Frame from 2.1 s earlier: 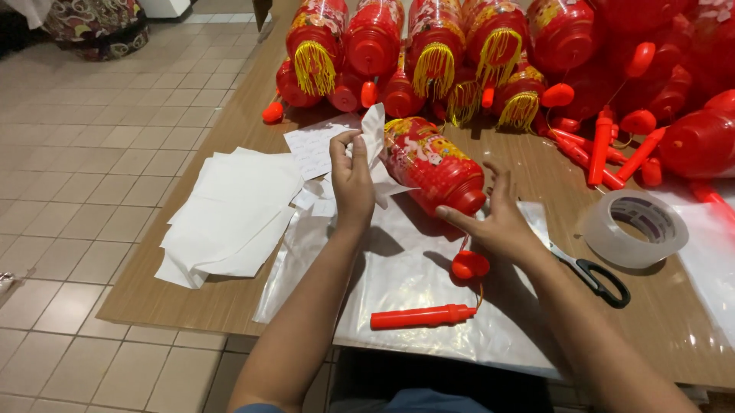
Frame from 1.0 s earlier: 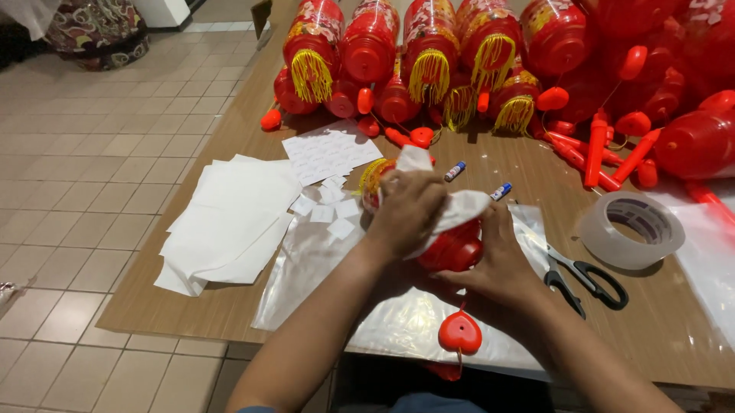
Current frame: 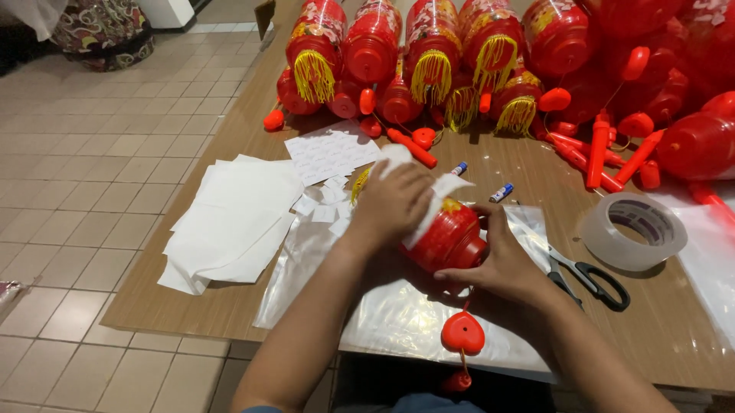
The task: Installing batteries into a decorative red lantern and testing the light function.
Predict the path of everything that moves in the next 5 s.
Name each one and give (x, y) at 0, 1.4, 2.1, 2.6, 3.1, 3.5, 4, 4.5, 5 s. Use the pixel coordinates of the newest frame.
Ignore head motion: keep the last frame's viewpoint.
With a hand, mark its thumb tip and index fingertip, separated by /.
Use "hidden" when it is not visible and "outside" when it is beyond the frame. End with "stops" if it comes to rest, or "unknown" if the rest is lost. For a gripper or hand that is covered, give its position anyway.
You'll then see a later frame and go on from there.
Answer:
red lantern with yellow tassel and stick handle: (430, 225) (441, 221) (446, 224) (446, 220) (448, 224) (440, 220) stops
white tissue: (420, 190) (445, 196) (435, 188) (423, 177) (429, 182) (461, 208) (456, 207) (421, 176) (467, 208)
left hand: (435, 194)/(436, 182) (454, 208)/(460, 191) (443, 199)/(448, 180) (431, 187)/(437, 169) (437, 195)/(444, 176) (471, 223)/(480, 202) (468, 219)/(477, 200) (414, 177)/(420, 162) (470, 229)/(485, 204)
right hand: (437, 283)/(470, 210) (463, 255)/(472, 204) (484, 222)/(476, 193) (468, 249)/(480, 200) (477, 235)/(476, 206) (473, 222)/(475, 217) (481, 225)/(475, 219) (481, 228)/(473, 198) (481, 245)/(479, 217)

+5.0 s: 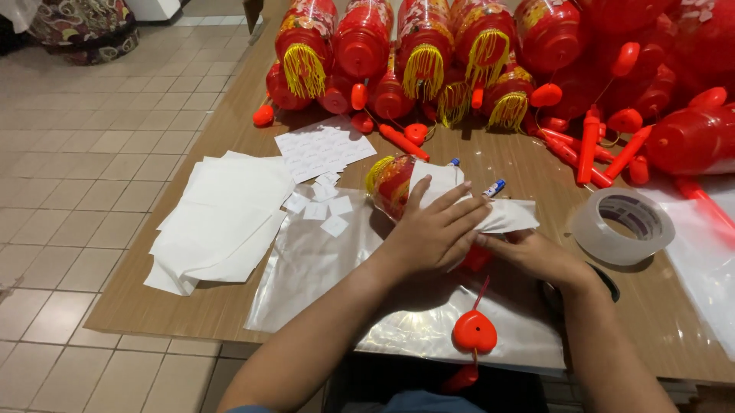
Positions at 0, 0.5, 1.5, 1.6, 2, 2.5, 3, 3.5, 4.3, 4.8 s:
red lantern with yellow tassel and stick handle: (434, 213) (439, 214) (442, 220) (447, 224) (445, 221) stops
white tissue: (462, 204) (438, 188) (462, 207) (432, 181) (425, 174) (428, 176) (442, 193) (423, 174) (427, 174) (456, 199)
left hand: (465, 225)/(480, 199) (443, 202)/(454, 177) (461, 221)/(478, 195) (434, 198)/(446, 175) (422, 185)/(428, 164) (433, 195)/(441, 171) (450, 211)/(461, 187) (417, 183)/(426, 164) (426, 189)/(437, 165) (459, 219)/(472, 193)
right hand: (476, 241)/(474, 213) (479, 229)/(477, 193) (466, 254)/(467, 213) (468, 257)/(468, 207) (468, 272)/(476, 189) (479, 245)/(478, 201) (475, 262)/(468, 207) (476, 242)/(468, 202) (481, 243)/(476, 204) (473, 253)/(480, 197)

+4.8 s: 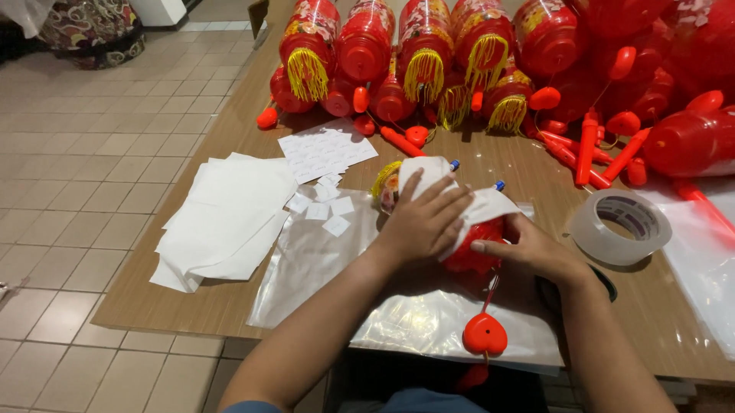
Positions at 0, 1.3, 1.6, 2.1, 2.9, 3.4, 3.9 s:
red lantern with yellow tassel and stick handle: (443, 218) (446, 220) (444, 225) (439, 219) (441, 211) (447, 212) (455, 205)
white tissue: (455, 200) (469, 213) (424, 182) (465, 207) (404, 146) (400, 156) (410, 158)
left hand: (458, 219)/(470, 194) (474, 234)/(489, 204) (422, 189)/(429, 172) (470, 227)/(484, 201) (398, 152)/(406, 152) (390, 163)/(398, 163) (417, 175)/(413, 147)
right hand: (472, 252)/(478, 198) (483, 238)/(481, 211) (480, 242)/(471, 203) (471, 237)/(475, 206) (484, 247)/(484, 193) (476, 256)/(485, 189) (481, 236)/(491, 182)

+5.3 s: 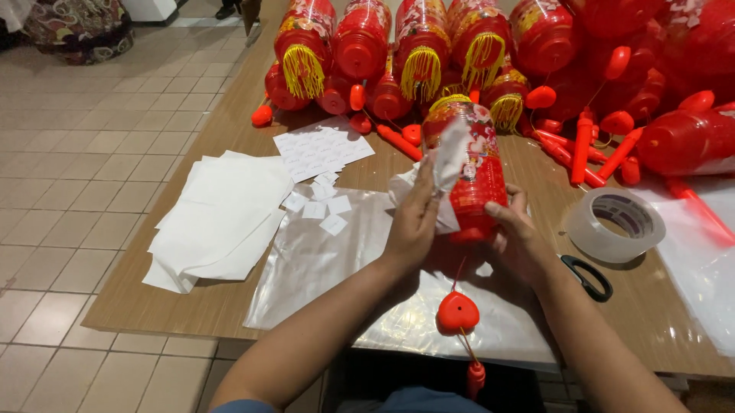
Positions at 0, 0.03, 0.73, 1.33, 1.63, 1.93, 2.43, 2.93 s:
red lantern with yellow tassel and stick handle: (465, 171) (467, 170) (497, 155) (477, 168) (497, 169) (501, 167) (503, 163) (509, 159)
white tissue: (440, 174) (446, 182) (467, 185) (432, 168) (452, 159) (474, 269) (458, 252) (448, 216)
left hand: (434, 195)/(435, 162) (441, 201)/(445, 166) (467, 213)/(463, 166) (462, 204)/(433, 162) (468, 215)/(453, 162) (429, 174)/(481, 193) (434, 184)/(459, 193) (457, 239)/(453, 224)
right hand: (484, 203)/(494, 181) (488, 199)/(495, 180) (526, 191)/(499, 172) (497, 202)/(492, 169) (502, 195)/(485, 175) (503, 214)/(495, 177) (485, 218)/(495, 176) (504, 188)/(499, 176)

